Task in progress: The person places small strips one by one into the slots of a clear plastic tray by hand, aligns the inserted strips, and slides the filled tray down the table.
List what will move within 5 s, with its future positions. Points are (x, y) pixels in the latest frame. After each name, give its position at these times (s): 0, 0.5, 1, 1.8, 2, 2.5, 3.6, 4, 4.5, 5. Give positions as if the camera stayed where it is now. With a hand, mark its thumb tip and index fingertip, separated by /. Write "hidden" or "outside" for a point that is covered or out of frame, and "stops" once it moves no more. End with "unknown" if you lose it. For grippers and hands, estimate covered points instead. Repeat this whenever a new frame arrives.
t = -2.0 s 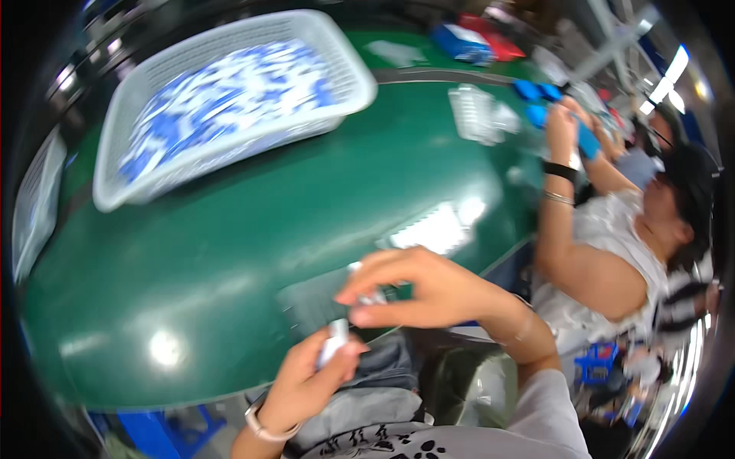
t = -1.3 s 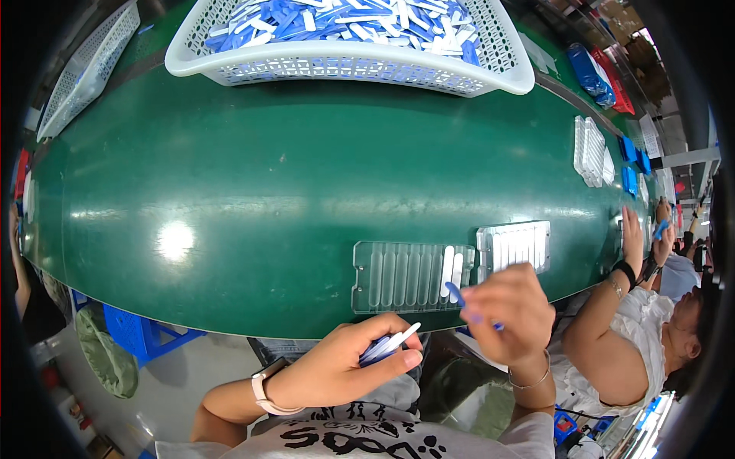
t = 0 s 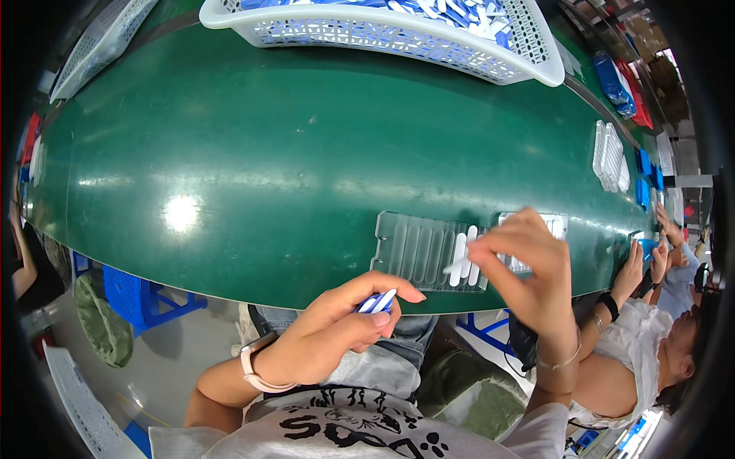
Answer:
bunch of blue and white strips: (377, 303) (386, 312) (395, 321) (397, 324) (395, 325) (390, 316) (365, 309) (376, 317) (370, 308) (353, 293)
blue and white strip: (467, 287) (458, 264) stops
blue and white strip: hidden hidden hidden (444, 351) (428, 351) (435, 355) (439, 253) (432, 260) stops
left hand: (388, 309)/(414, 299) (399, 321)/(420, 300) (403, 336)/(422, 313) (415, 335)/(427, 321) (416, 336)/(426, 325) (404, 324)/(422, 316) (382, 319)/(394, 309) (384, 327)/(406, 313) (379, 320)/(398, 306) (363, 301)/(379, 291)
right hand: (473, 258)/(478, 249) (470, 254)/(473, 221) (469, 260)/(469, 224) (462, 361)/(466, 369) (450, 366)/(446, 370) (431, 347)/(434, 350) (447, 239)/(453, 221) (442, 249)/(456, 224) (429, 294)/(445, 232) (470, 264)/(488, 227)

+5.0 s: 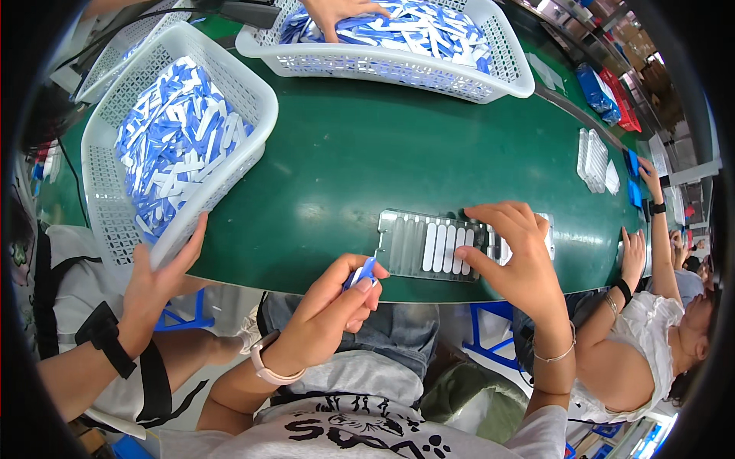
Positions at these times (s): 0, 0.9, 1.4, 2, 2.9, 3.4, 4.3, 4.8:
bunch of blue and white strips: (361, 275) (359, 272) (352, 274) (346, 277) (337, 273) (255, 247) (253, 250) (275, 235)
clear slotted plastic tray: (432, 246) (428, 253) (424, 274) (442, 241) (490, 212) (361, 251) (415, 229) (415, 229)
blue and white strip: (430, 247) (430, 247) (430, 247) (430, 247) (430, 247) (430, 247) (438, 291) (400, 222)
left hand: (370, 280)/(384, 275) (367, 276)/(376, 283) (360, 277)/(369, 285) (354, 271)/(364, 277) (342, 264)/(353, 271) (250, 226)/(263, 228) (253, 233)/(266, 233) (279, 228)/(288, 231)
right hand: (463, 253)/(476, 220) (434, 323)/(443, 255) (441, 304)/(441, 280) (492, 249)/(461, 248) (509, 255)/(514, 226) (387, 294)/(379, 267) (445, 308)/(447, 283) (392, 233)/(392, 228)

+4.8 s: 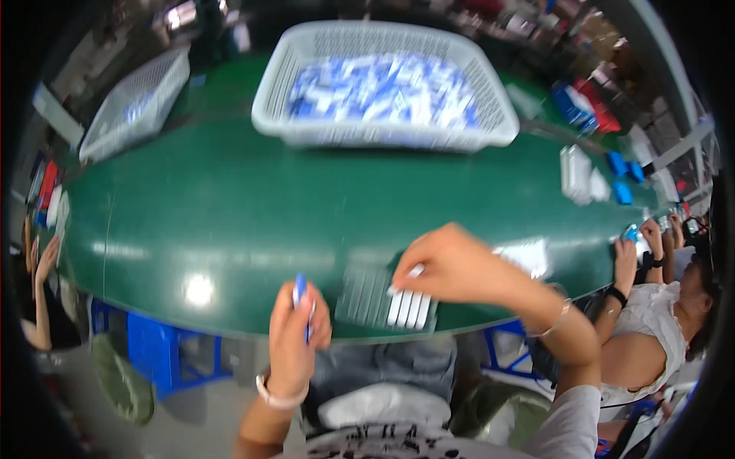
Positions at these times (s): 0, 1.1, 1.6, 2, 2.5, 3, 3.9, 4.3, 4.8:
bunch of blue and white strips: (303, 302) (373, 332) (388, 322) (383, 317) (372, 313) (375, 324) (367, 317) (377, 314) (372, 313)
blue and white strip: hidden (393, 318) (419, 310) (432, 304) (444, 273) (414, 286) stops
blue and white strip: hidden hidden hidden hidden hidden hidden (406, 329) (415, 301) (405, 283)
left hand: (306, 295)/(314, 297) (402, 327)/(406, 335) (410, 311)/(411, 330) (411, 305)/(408, 320) (384, 309)/(399, 313) (395, 327)/(397, 312) (391, 317)/(388, 308) (395, 309)/(395, 304) (388, 313)/(388, 310)
right hand: (401, 286)/(400, 281) (409, 319)/(401, 305) (436, 312)/(426, 293) (444, 308)/(441, 290) (453, 265)/(452, 259) (421, 275)/(419, 258) (433, 339)/(429, 342) (419, 316)/(410, 297) (412, 272)/(408, 262)

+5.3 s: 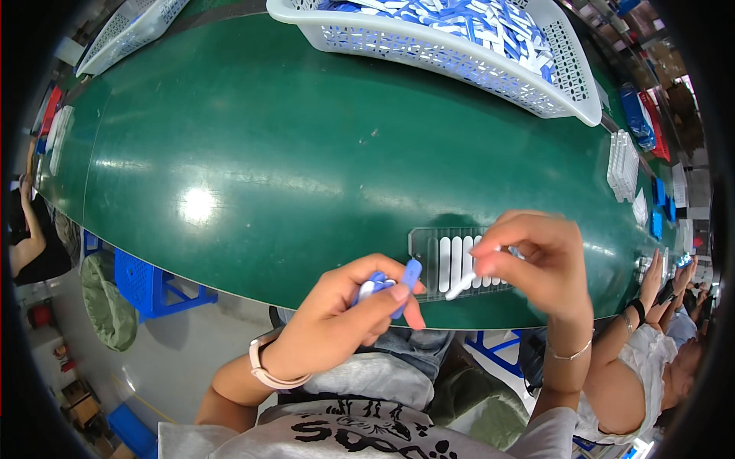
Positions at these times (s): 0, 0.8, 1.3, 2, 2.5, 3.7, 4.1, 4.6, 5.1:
bunch of blue and white strips: (385, 288) (351, 283) (352, 270) (366, 240) (348, 247) (268, 252) (306, 238) (302, 237) (247, 230)
clear slotted plastic tray: (462, 262) (455, 262) (459, 269) (602, 267) stops
clear slotted plastic tray: hidden hidden hidden (627, 174) (513, 169) (379, 255) (385, 255) (378, 252) (324, 239)
clear slotted plastic tray: hidden hidden hidden (622, 171) (514, 167) (450, 232) stops
clear slotted plastic tray: (622, 165) (622, 165) (622, 165) (624, 171) (516, 166) (570, 264) (569, 277) (562, 276) (530, 262)
blue and white strip: (462, 285) (427, 266) hidden hidden hidden hidden hidden hidden hidden
left hand: (410, 291)/(414, 298) (366, 281)/(378, 280) (373, 267)/(381, 264) (387, 238)/(393, 235) (374, 246)/(378, 243) (286, 245)/(298, 240) (316, 234)/(323, 226) (307, 231)/(319, 220) (263, 218)/(261, 210)
right hand: (481, 268)/(477, 248) (427, 260)/(442, 227) (424, 296)/(433, 229) (633, 169)/(621, 142) (531, 206)/(538, 160) (535, 301)/(573, 229) (540, 315)/(577, 250) (537, 314)/(572, 246) (500, 311)/(531, 229)

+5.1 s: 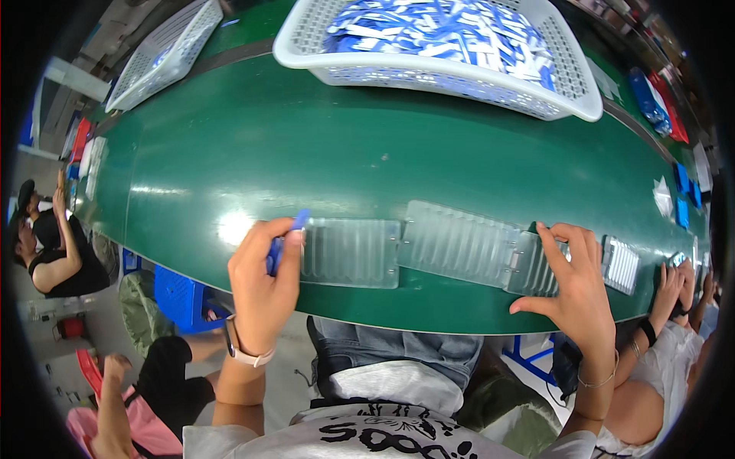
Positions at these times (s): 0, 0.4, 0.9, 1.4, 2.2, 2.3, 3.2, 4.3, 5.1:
bunch of blue and white strips: (280, 247) (407, 298) (491, 306) (514, 310) (502, 310) (505, 312) (511, 310) (522, 306) (507, 306)
blue and white strip: hidden (464, 286) (585, 267) (576, 267) stops
blue and white strip: hidden hidden hidden hidden hidden hidden (555, 318) (563, 267) (563, 267)
left hand: (294, 236)/(291, 230) (452, 305)/(446, 292) (516, 317)/(517, 311) (531, 322)/(533, 307) (520, 318)/(521, 311) (523, 320)/(522, 314) (539, 316)/(546, 305) (538, 314)/(547, 285) (520, 306)/(528, 302)
right hand: (518, 315)/(543, 232) (498, 310)/(492, 281) (586, 290)/(594, 283) (558, 308)/(571, 287) (567, 263)/(575, 257) (567, 262)/(576, 258) (551, 342)/(559, 338) (552, 304)/(567, 281) (537, 312)/(551, 291)

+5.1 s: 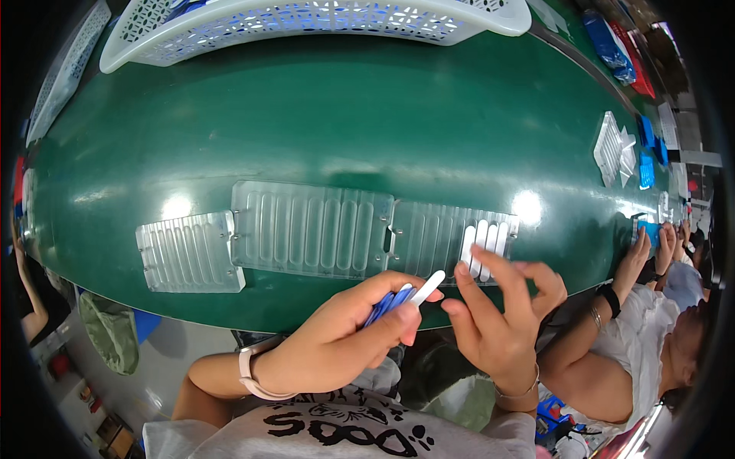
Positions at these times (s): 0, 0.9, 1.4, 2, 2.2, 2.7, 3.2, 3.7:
bunch of blue and white strips: (396, 303) (386, 328) (380, 315) (366, 302) (363, 304) (356, 309) (343, 293) (346, 316)
blue and white strip: (426, 289) (450, 314) (459, 248) (453, 250) stops
blue and white strip: hidden hidden hidden hidden (414, 297) (418, 312) (428, 261) (420, 248)
left hand: (410, 307)/(431, 294) (416, 329)/(434, 313) (406, 324)/(418, 306) (391, 308)/(396, 301) (393, 310)/(395, 296) (393, 321)/(390, 301) (357, 300)/(382, 279) (377, 325)/(378, 314)
right hand: (450, 301)/(467, 276) (460, 319)/(468, 295) (457, 289)/(459, 267) (463, 273)/(473, 259) (448, 292)/(456, 265) (423, 339)/(435, 323) (444, 292)/(450, 279) (436, 291)/(447, 257)

